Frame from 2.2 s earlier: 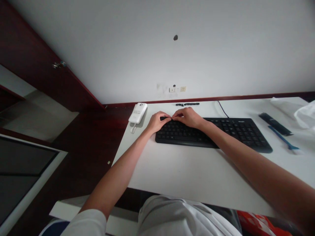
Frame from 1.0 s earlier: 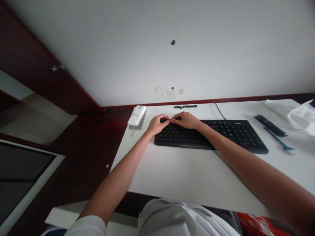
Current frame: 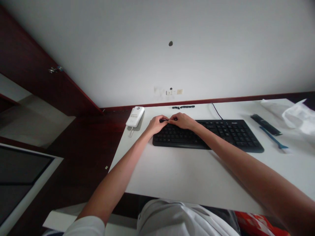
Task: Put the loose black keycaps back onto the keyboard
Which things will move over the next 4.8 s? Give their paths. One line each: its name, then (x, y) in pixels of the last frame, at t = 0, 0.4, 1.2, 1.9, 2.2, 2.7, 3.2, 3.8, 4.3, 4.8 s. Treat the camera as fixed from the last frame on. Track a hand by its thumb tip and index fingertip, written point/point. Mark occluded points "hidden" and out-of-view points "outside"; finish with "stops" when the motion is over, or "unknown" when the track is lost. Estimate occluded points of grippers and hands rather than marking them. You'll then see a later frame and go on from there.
left hand: (169, 122)/(169, 120) (167, 122)/(169, 120) (168, 121)/(169, 120) (182, 135)/(182, 132) (179, 131)/(179, 131) (164, 117)/(164, 118) (167, 119)/(166, 120) (167, 119)/(167, 118) (168, 120)/(168, 119) (169, 122)/(169, 121)

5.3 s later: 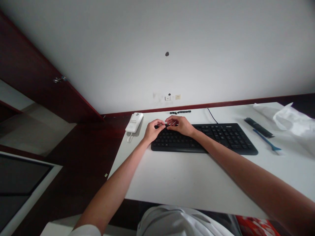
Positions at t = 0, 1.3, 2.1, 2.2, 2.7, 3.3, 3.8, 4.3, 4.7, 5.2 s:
right hand: (168, 128)/(166, 123) (172, 126)/(169, 126) stops

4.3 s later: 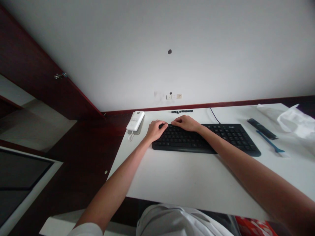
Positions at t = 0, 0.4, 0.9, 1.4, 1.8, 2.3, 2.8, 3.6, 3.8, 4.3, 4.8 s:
left hand: (167, 125)/(167, 124) (169, 125)/(167, 126) (169, 125)/(167, 126) (169, 126)/(167, 126) (169, 126)/(167, 126) (173, 131)/(171, 122) (181, 156)/(174, 137) (181, 156)/(171, 137) (180, 154)/(171, 135) (178, 152)/(172, 136) (176, 151)/(173, 137)

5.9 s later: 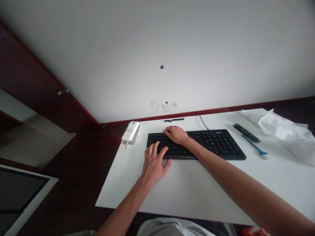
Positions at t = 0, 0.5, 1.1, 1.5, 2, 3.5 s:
right hand: (164, 130)/(167, 134) (163, 131)/(168, 135) (164, 131)/(168, 135) (164, 131)/(167, 135) (164, 131)/(167, 134) (188, 168)/(182, 155)

